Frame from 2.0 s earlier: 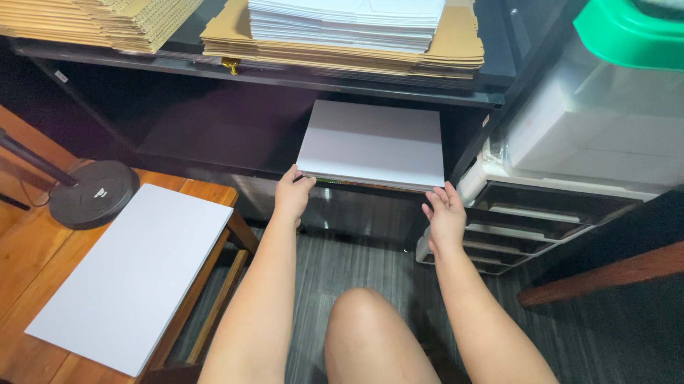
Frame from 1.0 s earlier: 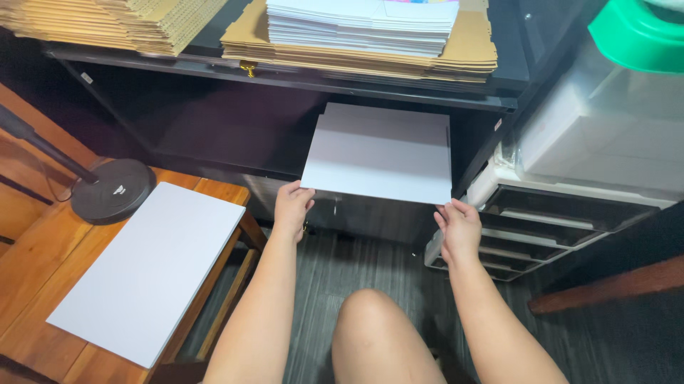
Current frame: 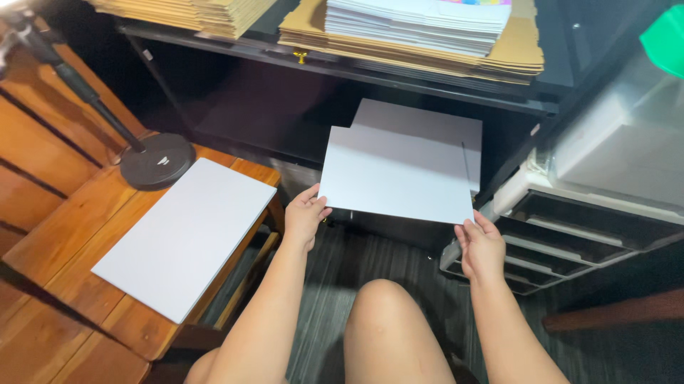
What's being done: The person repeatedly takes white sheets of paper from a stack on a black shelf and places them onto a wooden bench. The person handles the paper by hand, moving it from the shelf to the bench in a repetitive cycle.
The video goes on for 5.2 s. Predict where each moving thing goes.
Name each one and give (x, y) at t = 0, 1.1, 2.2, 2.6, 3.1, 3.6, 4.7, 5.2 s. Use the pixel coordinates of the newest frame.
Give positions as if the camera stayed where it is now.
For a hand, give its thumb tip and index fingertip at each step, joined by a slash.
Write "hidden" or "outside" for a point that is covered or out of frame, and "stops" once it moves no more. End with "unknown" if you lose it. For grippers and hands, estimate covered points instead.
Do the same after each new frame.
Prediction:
white paper sheet: (397, 173) (226, 204) (190, 230) (187, 231) (187, 232) (189, 233) (184, 228) (185, 228)
left hand: (325, 197)/(318, 186) (173, 292)/(156, 279) (165, 322)/(146, 313) (169, 321)/(148, 313) (170, 322)/(150, 313) (175, 322)/(153, 312) (193, 277)/(179, 264) (201, 278)/(190, 266)
right hand: (467, 220)/(474, 213) (321, 192)/(317, 181) (274, 184)/(271, 178) (273, 190)/(269, 179) (272, 197)/(268, 182) (273, 199)/(271, 184) (228, 252)/(223, 238) (230, 262)/(222, 245)

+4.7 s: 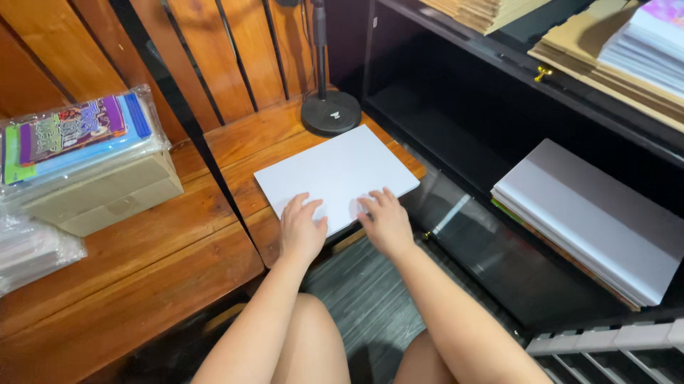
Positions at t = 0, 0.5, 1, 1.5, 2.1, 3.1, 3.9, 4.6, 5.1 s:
left hand: (324, 220)/(320, 204) (326, 224)/(322, 210) (329, 222)/(321, 201) (328, 221)/(321, 204) (327, 220)/(322, 203) (352, 212)/(342, 199) (499, 202)/(489, 183) (511, 206)/(497, 180) (514, 207)/(497, 182)
right hand: (360, 215)/(360, 201) (357, 224)/(357, 206) (358, 236)/(357, 207) (360, 236)/(358, 207) (358, 238)/(357, 206) (586, 313)/(587, 309) (635, 305)/(661, 305) (637, 299)/(661, 301) (638, 302)/(655, 301)

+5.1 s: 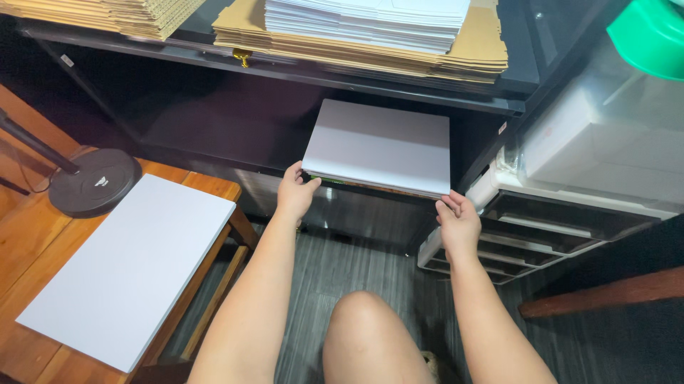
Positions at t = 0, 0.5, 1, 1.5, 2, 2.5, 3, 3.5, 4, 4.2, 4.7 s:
white paper sheet: (381, 144) (372, 164) (370, 191) (370, 196) (364, 195) (269, 206) (157, 244) (129, 260) (139, 256) stops
left hand: (319, 182)/(299, 165) (302, 197)/(286, 186) (283, 214)/(279, 216) (288, 215)/(285, 202) (280, 221)/(275, 206) (186, 279)/(176, 265) (82, 355)/(73, 343) (71, 371)/(58, 361) (100, 360)/(83, 352) (105, 360)/(85, 352) (110, 359)/(88, 351)
right hand: (439, 203)/(449, 194) (442, 214)/(445, 213) (446, 242)/(450, 244) (441, 242)/(452, 228) (440, 240)/(448, 224) (368, 219)/(373, 205) (264, 203)/(266, 190) (230, 203)/(229, 193) stops

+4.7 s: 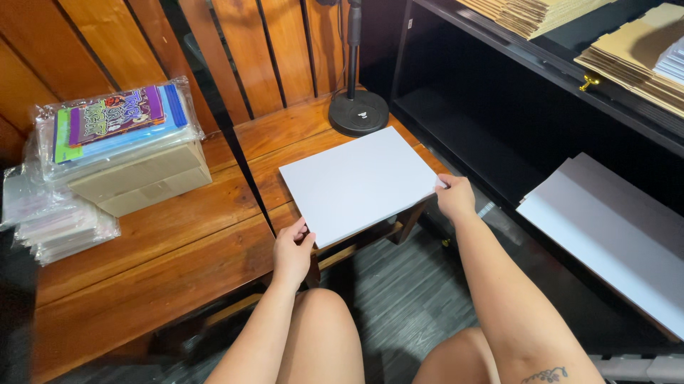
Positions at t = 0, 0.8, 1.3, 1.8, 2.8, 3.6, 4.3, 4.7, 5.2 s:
left hand: (312, 236)/(303, 221) (314, 238)/(303, 222) (315, 240)/(304, 223) (316, 240)/(315, 224) (319, 240)/(325, 232) (311, 233)/(300, 215) (450, 231)/(453, 224) (493, 228)/(492, 214) (511, 221)/(492, 204)
right hand: (437, 189)/(440, 178) (440, 191)/(442, 179) (438, 191)/(440, 180) (439, 193)/(436, 186) (439, 209)/(438, 189) (448, 228)/(453, 204) (631, 370)/(636, 365) (675, 356)/outside outside

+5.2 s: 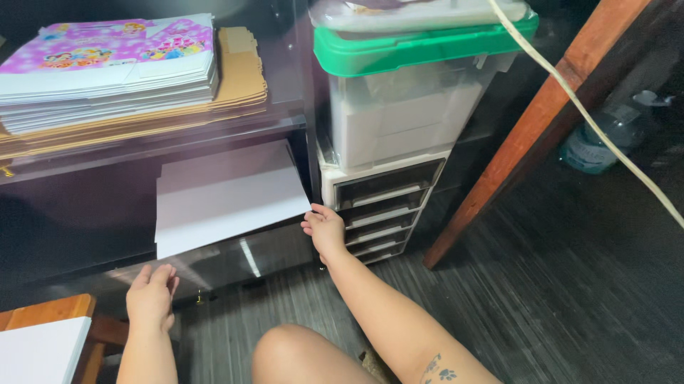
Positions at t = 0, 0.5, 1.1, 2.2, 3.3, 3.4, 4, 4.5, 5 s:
white paper sheet: (230, 208) (231, 204) (233, 209) (232, 217) (203, 239) (186, 253) (49, 358) outside outside
left hand: (168, 268)/(147, 269) (177, 263)/(153, 261) (164, 266)/(157, 262) (167, 269)/(156, 265) (118, 332)/(104, 321) (90, 363)/(81, 353) outside outside outside
right hand: (308, 213)/(310, 206) (308, 212)/(313, 205) (310, 213)/(314, 210) (309, 216)/(312, 212) (298, 232)/(301, 222) (287, 239)/(288, 228) (166, 282)/(165, 270) (87, 309)/(81, 304) (64, 320)/(54, 317)

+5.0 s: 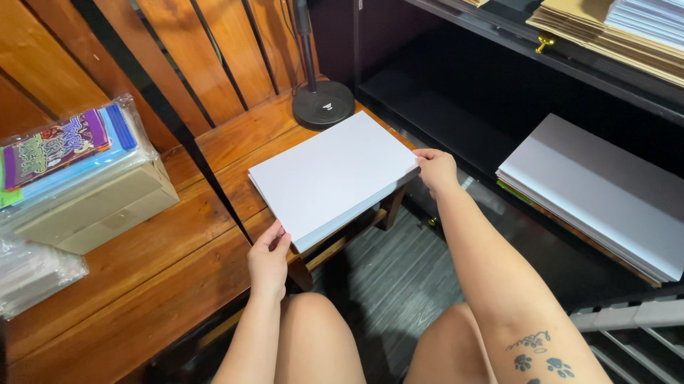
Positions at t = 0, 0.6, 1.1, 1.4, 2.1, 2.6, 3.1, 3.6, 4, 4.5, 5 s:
left hand: (288, 236)/(278, 223) (292, 242)/(280, 227) (295, 246)/(282, 231) (295, 246)/(282, 231) (295, 247)/(292, 230) (296, 241)/(296, 231) (298, 241)/(299, 232) (298, 242)/(301, 232) (295, 241)/(301, 232) (332, 235)/(335, 229) (464, 220)/(466, 213)
right hand: (417, 161)/(414, 154) (414, 165)/(411, 157) (412, 169)/(411, 160) (412, 170)/(411, 162) (413, 171)/(407, 166) (411, 179)/(403, 173) (417, 194)/(403, 176) (419, 200)/(404, 178) (423, 204)/(406, 175) (560, 270)/(559, 263) (643, 292)/(661, 287)

